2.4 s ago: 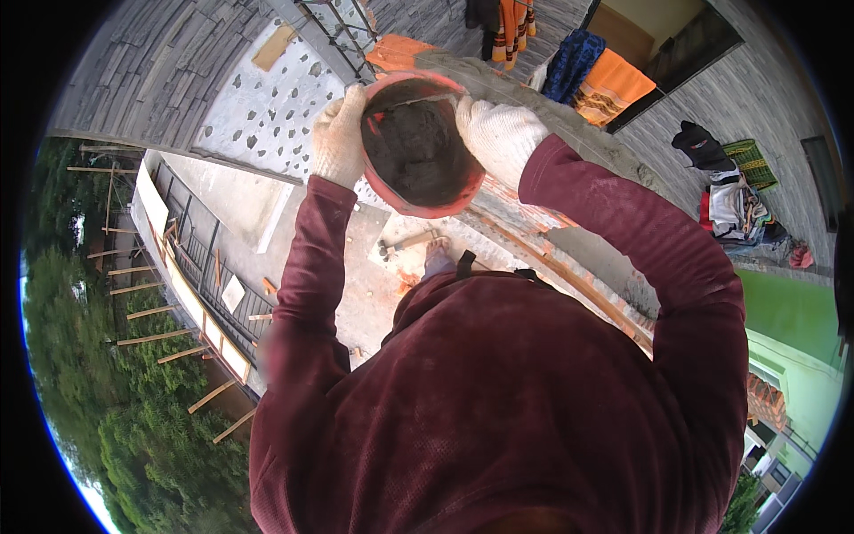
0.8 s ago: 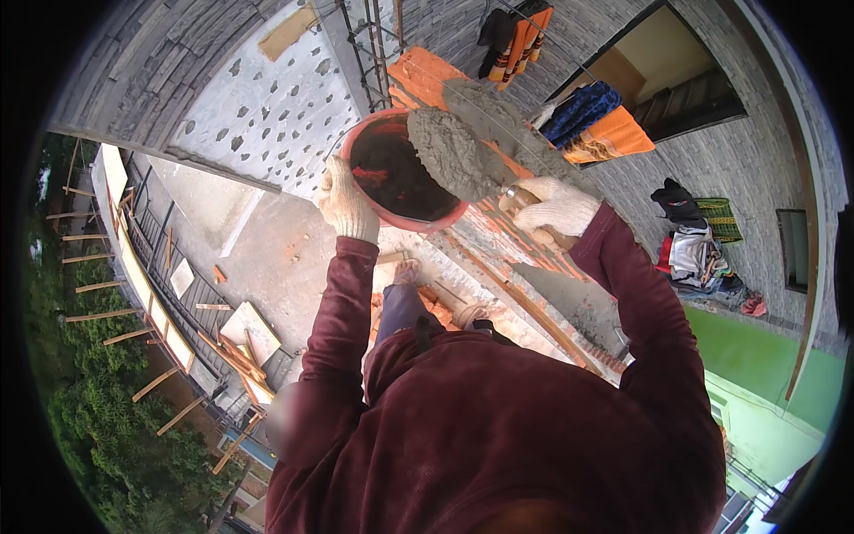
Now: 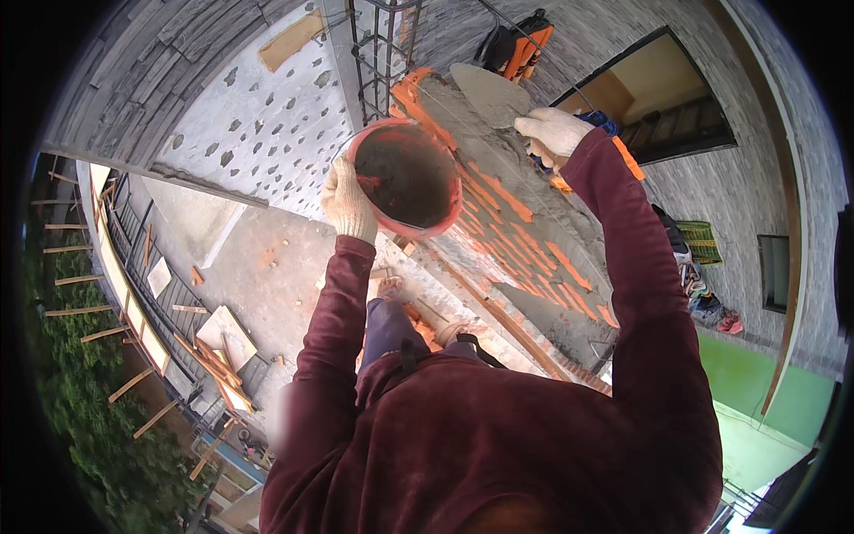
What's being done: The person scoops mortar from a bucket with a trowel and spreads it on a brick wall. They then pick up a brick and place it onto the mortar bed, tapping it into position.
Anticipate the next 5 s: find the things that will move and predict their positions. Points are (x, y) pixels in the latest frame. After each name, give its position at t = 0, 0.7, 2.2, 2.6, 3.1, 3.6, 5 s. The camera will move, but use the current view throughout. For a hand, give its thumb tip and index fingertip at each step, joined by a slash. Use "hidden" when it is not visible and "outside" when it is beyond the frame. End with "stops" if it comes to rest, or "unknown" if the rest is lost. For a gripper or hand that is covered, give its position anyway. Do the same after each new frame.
red plastic mortar bucket: (403, 178) (402, 217) (454, 255) (432, 266) (445, 276) (490, 273) (379, 148)
steel trowel with wooden handle: (507, 109) (590, 181) (486, 240) (453, 257) (466, 234) (467, 289) (472, 94)
left hand: (340, 158)/(358, 166) (325, 189)/(343, 186) (361, 184)/(392, 177) (357, 201)/(379, 201) (415, 214)/(414, 212) (450, 211)/(460, 189) (327, 129)/(344, 133)
right hand: (523, 134)/(530, 135) (615, 221)/(614, 217) (530, 289)/(525, 255) (500, 281)/(489, 238) (501, 273)/(504, 258) (493, 333)/(495, 317) (499, 127)/(508, 114)

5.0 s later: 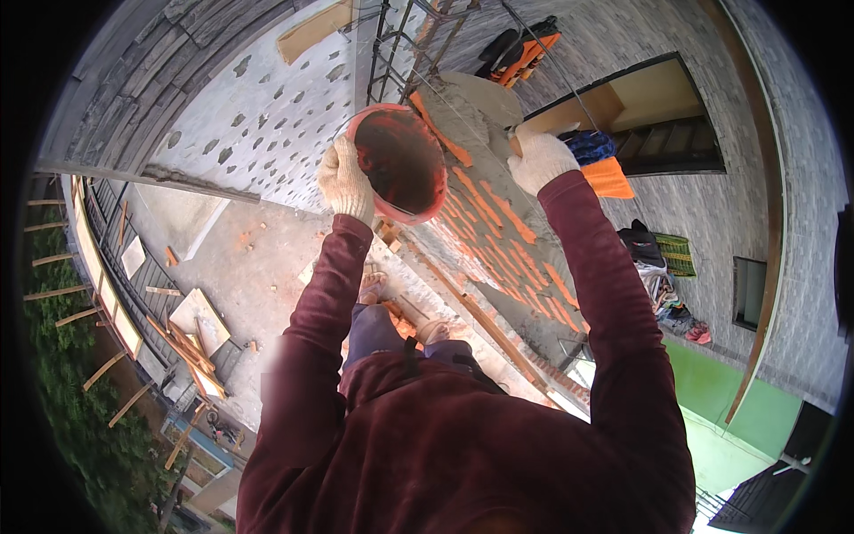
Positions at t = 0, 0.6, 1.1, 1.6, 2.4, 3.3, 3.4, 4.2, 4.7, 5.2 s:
red plastic mortar bucket: (395, 163) (398, 158) (372, 183) (367, 224) (525, 346) (552, 397) (552, 407) (562, 399) (476, 300) (419, 279)
steel trowel with wooden handle: (496, 117) (499, 121) (467, 201) (473, 215) (505, 261) (497, 294) (503, 295) (468, 349) (580, 290) (593, 242)
left hand: (342, 137)/(359, 142) (344, 130)/(361, 136) (301, 165)/(318, 164) (279, 204)/(294, 197) (445, 240)/(455, 238) (476, 260)/(476, 242) (484, 269)/(482, 258) (466, 324)/(471, 290) (391, 252)/(401, 247) (350, 244)/(359, 243)
right hand: (519, 156)/(528, 143) (521, 137)/(528, 153) (470, 215)/(481, 202) (467, 235)/(477, 233) (520, 312)/(526, 286) (529, 328)/(529, 307) (530, 331)/(533, 308) (495, 378)/(475, 368) (594, 325)/(575, 313) (592, 274)/(592, 271)

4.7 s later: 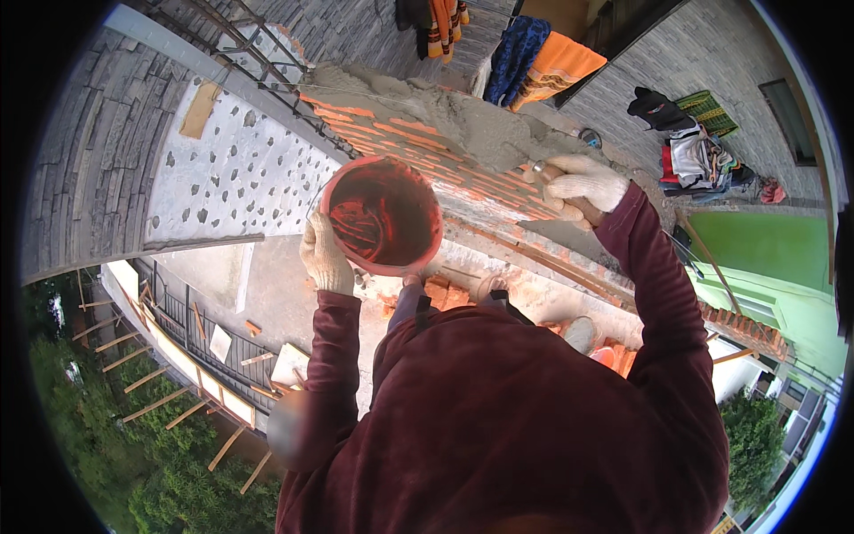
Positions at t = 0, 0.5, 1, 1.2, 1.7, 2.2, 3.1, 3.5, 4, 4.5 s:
red plastic mortar bucket: (380, 215) (359, 226) (382, 211) (422, 225) (537, 288) (552, 301) stops
steel trowel with wooden handle: (514, 154) (509, 101) (572, 159) (544, 256) (557, 378) (567, 363) (566, 358) (610, 356) (619, 178) (577, 136)
left hand: (316, 214)/(332, 208) (309, 229)/(321, 226) (352, 215)/(359, 215) (385, 220)/(386, 230) (499, 261)/(491, 265) (523, 286)/(517, 287) (439, 283)/(432, 278) (450, 313)/(440, 303) (415, 290)/(411, 288) (354, 284)/(353, 285)
right hand: (552, 184)/(533, 185) (525, 132)/(534, 132) (603, 199)/(589, 203) (563, 317)/(554, 308) (545, 387)/(543, 390) (555, 372)/(555, 372) (548, 364)/(548, 364) (598, 388)/(600, 383) (635, 229)/(644, 219) (585, 171)/(590, 167)

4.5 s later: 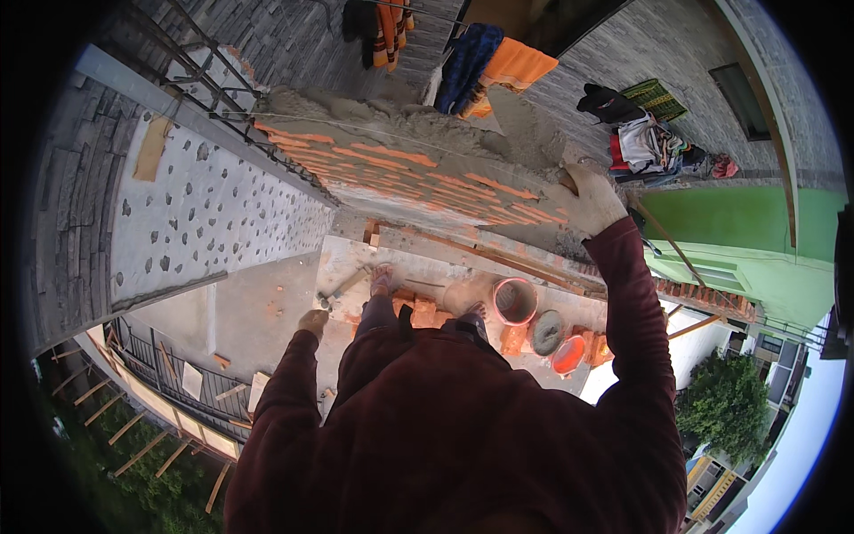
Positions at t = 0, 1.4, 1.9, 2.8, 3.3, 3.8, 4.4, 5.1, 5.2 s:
steel trowel with wooden handle: (540, 150) (483, 88) (566, 170) (558, 231) (548, 336) (547, 358) (536, 343) (549, 354) (558, 342)
red clay brick: (424, 311) (424, 311) (424, 311) (424, 311) (424, 311) (424, 311) (425, 316) (449, 304) (458, 303)
left hand: (325, 313)/(324, 314) (331, 285)/(332, 293) (337, 279)/(337, 284) (340, 308)/(336, 308) (390, 354)/(374, 329) (395, 359)/(387, 328) (428, 313)/(405, 292) (444, 313)/(438, 290) (449, 306)/(445, 281)
right hand: (551, 184)/(555, 178) (524, 128)/(524, 115) (593, 194)/(595, 187) (564, 248)/(567, 243) (544, 355)/(544, 353) (541, 373)/(542, 372) (534, 350)/(533, 352) (538, 375)/(539, 373) (550, 373)/(551, 369)

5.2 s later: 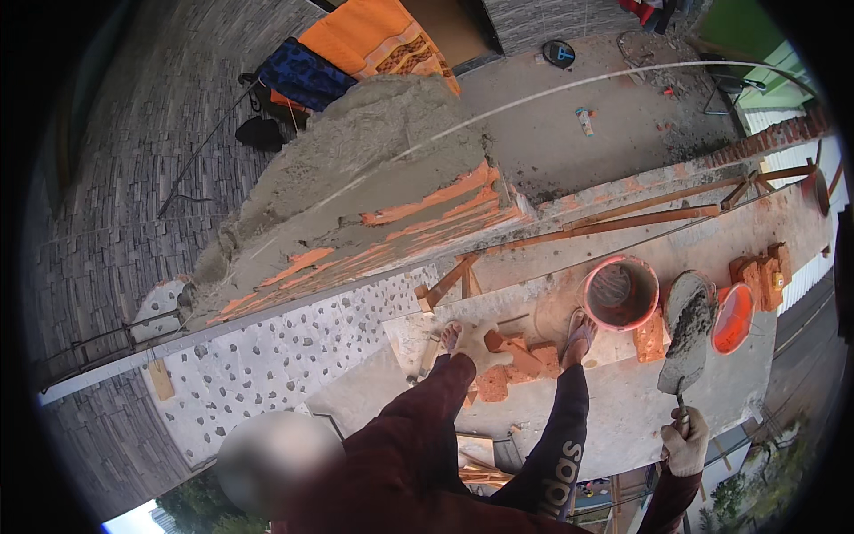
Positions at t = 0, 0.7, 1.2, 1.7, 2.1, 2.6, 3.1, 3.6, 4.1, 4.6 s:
steel trowel with wooden handle: (682, 363) (312, 143) (214, 459) hidden outside (764, 480) (639, 494) (655, 468) (690, 438) (737, 389)
red clay brick: (512, 355) (381, 416) (284, 410) (256, 476) (351, 452) (195, 229) (366, 119) (383, 124) (394, 124) (382, 127)
left hand: (506, 361)/(493, 327) (299, 444)/(325, 414) (220, 433)/(242, 396) (196, 525)/(197, 442) outside/(193, 451) (203, 343)/(125, 122) (351, 185)/(370, 17) (360, 190)/(376, 23) (379, 199)/(391, 22) (362, 137)/(361, 35)
right hand: (668, 430)/(674, 417) (414, 178)/(405, 125) (265, 533)/(297, 465) unknown

